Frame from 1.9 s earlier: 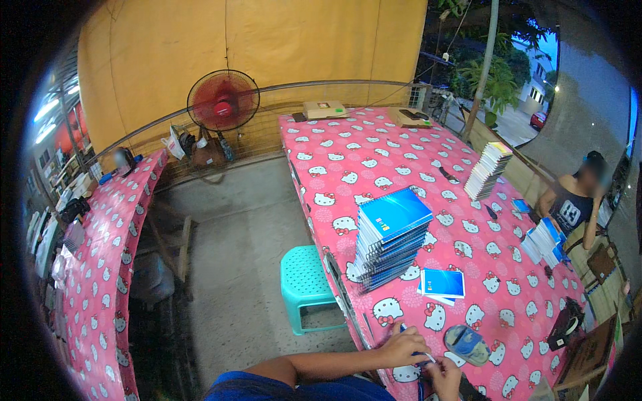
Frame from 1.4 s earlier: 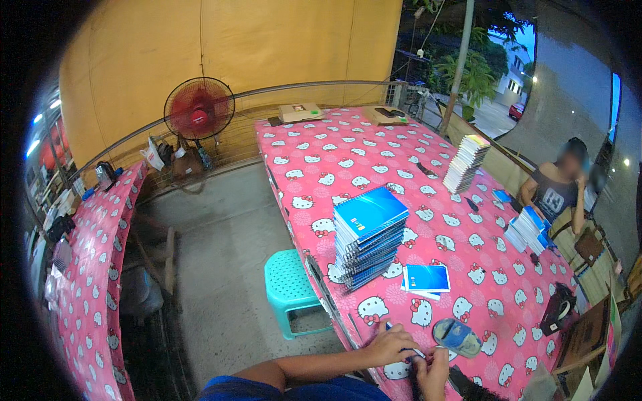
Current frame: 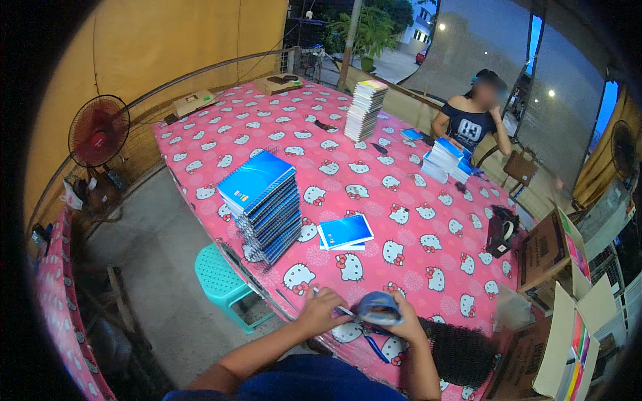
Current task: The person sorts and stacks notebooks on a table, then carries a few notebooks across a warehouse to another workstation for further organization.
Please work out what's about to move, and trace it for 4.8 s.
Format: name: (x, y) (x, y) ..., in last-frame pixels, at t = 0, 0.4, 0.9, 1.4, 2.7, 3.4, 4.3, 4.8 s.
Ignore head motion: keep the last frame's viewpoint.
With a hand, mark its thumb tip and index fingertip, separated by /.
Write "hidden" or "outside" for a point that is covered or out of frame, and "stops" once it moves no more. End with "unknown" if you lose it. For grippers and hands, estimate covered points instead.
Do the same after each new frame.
blue camouflage slipper: (379, 310) (379, 306) (387, 302) (361, 296) (407, 280) stops
blue-handled pliers: (375, 345) (375, 345) (375, 345) (375, 345) (375, 345) (373, 323) (367, 329) (368, 333)
blue spiral-bound notebook: (344, 311) (343, 309) (345, 308) (336, 300) (337, 303) (352, 280) (336, 299) (252, 182)
left hand: (350, 320)/(344, 309) (350, 318)/(345, 308) (344, 314)/(344, 294) (331, 305)/(331, 290) (331, 299)/(333, 287) (333, 292)/(338, 283) (328, 297)/(334, 289) (210, 183)/(223, 171)
right hand: (376, 319)/(382, 301) (379, 326)/(383, 301) (375, 318)/(380, 291) (370, 308)/(372, 283) (343, 301)/(348, 292) (367, 331)/(377, 315) (355, 329)/(363, 308) (285, 167)/(287, 149)

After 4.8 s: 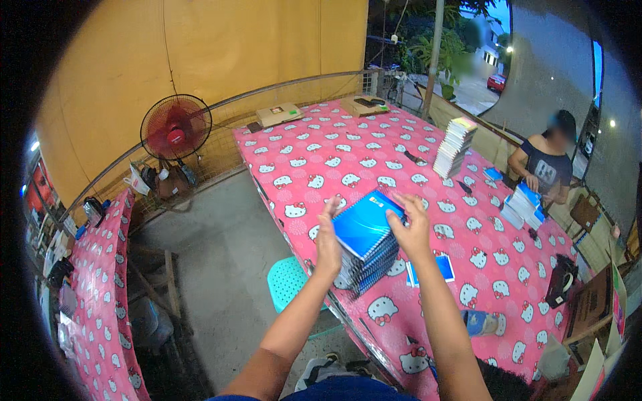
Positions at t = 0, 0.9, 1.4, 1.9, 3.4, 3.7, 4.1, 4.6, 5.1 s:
blue unbound notebook: (439, 269) (436, 279) (433, 276) (420, 271) hidden hidden hidden hidden hidden
left hand: (320, 215)/(330, 202) (334, 309)/(333, 303) (324, 317)/(324, 314) (324, 355)/(322, 351) unknown
right hand: (396, 210)/(400, 193) (450, 279)/(458, 281) (443, 277)/(449, 277) (434, 273)/(437, 267) unknown

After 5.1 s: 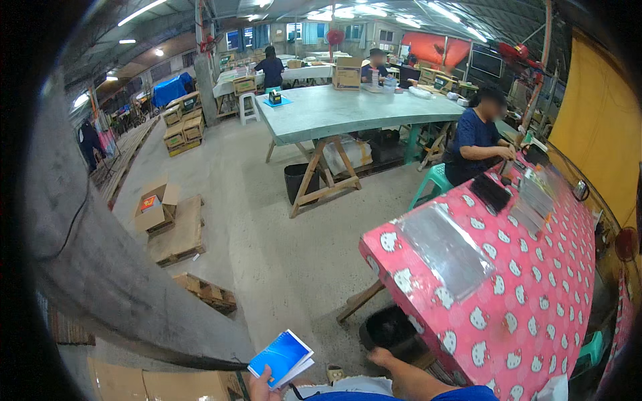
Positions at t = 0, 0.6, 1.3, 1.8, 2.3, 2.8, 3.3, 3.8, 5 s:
blue unbound notebook: (280, 357) (228, 220) (213, 149) (214, 124) (231, 104) (243, 93) (266, 87) (293, 82) (346, 76)
left hand: (266, 363)/(264, 358) (215, 222)/(219, 227) (212, 150)/(213, 152) (213, 124)/(213, 125) (224, 108)/(226, 106) (236, 96)/(238, 95) (257, 89)/(260, 88) (285, 82)/(287, 82) (343, 76)/(344, 77)
right hand: (371, 360)/(374, 355) (329, 267)/(337, 269) (255, 166)/(258, 167) (266, 176)/(268, 177) (255, 146)/(258, 147) (249, 103)/(249, 106) (268, 93)/(269, 95) (299, 83)/(298, 85) (360, 84)/(361, 85)

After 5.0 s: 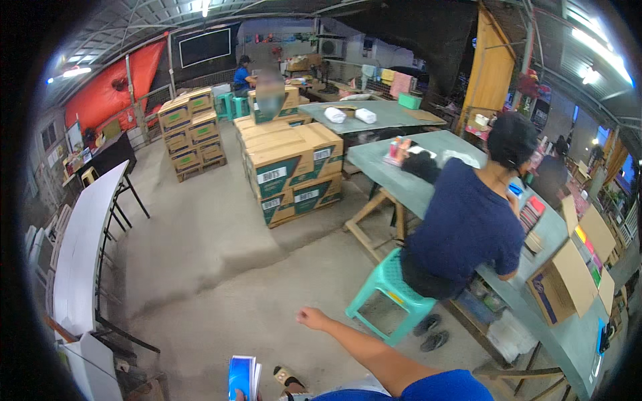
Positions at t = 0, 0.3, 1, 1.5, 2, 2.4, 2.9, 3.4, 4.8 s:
blue unbound notebook: (241, 378) (184, 230) (157, 224) (182, 154) (190, 138) (204, 108) (231, 94) (252, 94) (266, 79)
left hand: (246, 390)/(240, 383) (166, 241)/(171, 240) (153, 226)/(156, 227) (177, 153)/(177, 157) (187, 137)/(187, 139) (201, 108)/(200, 109) (225, 93)/(225, 94) (236, 94)/(236, 96) (237, 98)/(237, 99)
right hand: (296, 319)/(299, 315) (341, 331)/(348, 333) (221, 195)/(226, 196) (241, 206)/(244, 209) (226, 150)/(229, 151) (214, 108)/(214, 111) (234, 93)/(236, 94) (253, 92)/(256, 93) (264, 80)/(263, 79)

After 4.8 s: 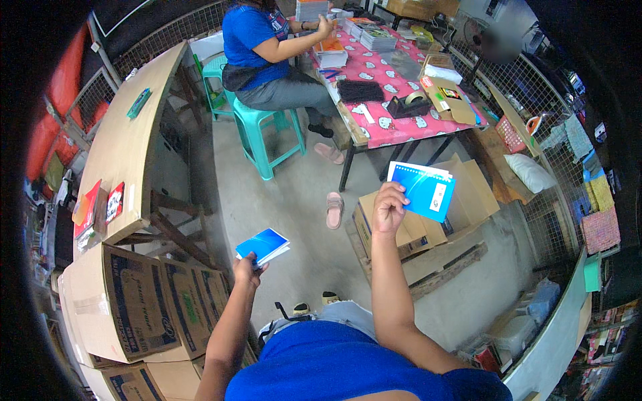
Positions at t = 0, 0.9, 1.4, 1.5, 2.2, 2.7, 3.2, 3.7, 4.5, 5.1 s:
blue unbound notebook: (422, 191) (171, 223) (101, 291) (100, 297) (77, 243) (87, 252) (90, 255) (88, 256) (90, 256) (91, 261)
blue unbound notebook: (263, 247) (142, 323) (109, 360) (108, 359) (91, 345) (95, 348) (92, 341) (89, 340) (82, 339) (78, 338)
left hand: (252, 251)/(249, 249) (148, 346)/(146, 344) (114, 374)/(114, 375) (112, 371)/(112, 373) (106, 358)/(97, 361) (108, 356)/(102, 361) (102, 352)/(99, 355) (99, 352)/(97, 352) (92, 351)/(90, 351) (83, 354)/(78, 352)
right hand: (405, 188)/(402, 188) (179, 221)/(179, 193) (98, 283)/(92, 266) (93, 288)/(82, 265) (81, 257)/(77, 258) (83, 259)/(79, 263) (85, 259)/(80, 263) (85, 259)/(79, 263) (86, 258)/(79, 263) (86, 264)/(80, 267)

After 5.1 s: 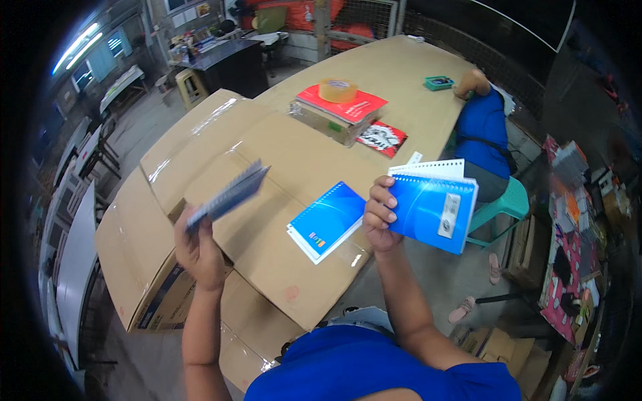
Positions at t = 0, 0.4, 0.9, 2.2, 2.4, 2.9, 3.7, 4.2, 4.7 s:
blue unbound notebook: (430, 210) (323, 162) (308, 164) (335, 166) (337, 168) (304, 157) (304, 160) (309, 163) (309, 163)
blue unbound notebook: (229, 195) (236, 186) (242, 192) (228, 198) (236, 196) (228, 173) (229, 179) (240, 188) (242, 191)
left hand: (207, 216)/(199, 204) (214, 193)/(204, 182) (234, 198)/(219, 184) (220, 223)/(232, 221) (220, 222)/(235, 217) (212, 189)/(217, 185) (210, 192)/(213, 189) (222, 202)/(228, 196) (218, 211)/(234, 202)
right hand: (401, 189)/(390, 178) (335, 166)/(342, 151) (317, 166)/(326, 145) (359, 188)/(363, 180) (361, 188)/(364, 178) (332, 160)/(324, 158) (338, 171)/(323, 169) (303, 212)/(290, 182) (248, 241)/(244, 194)

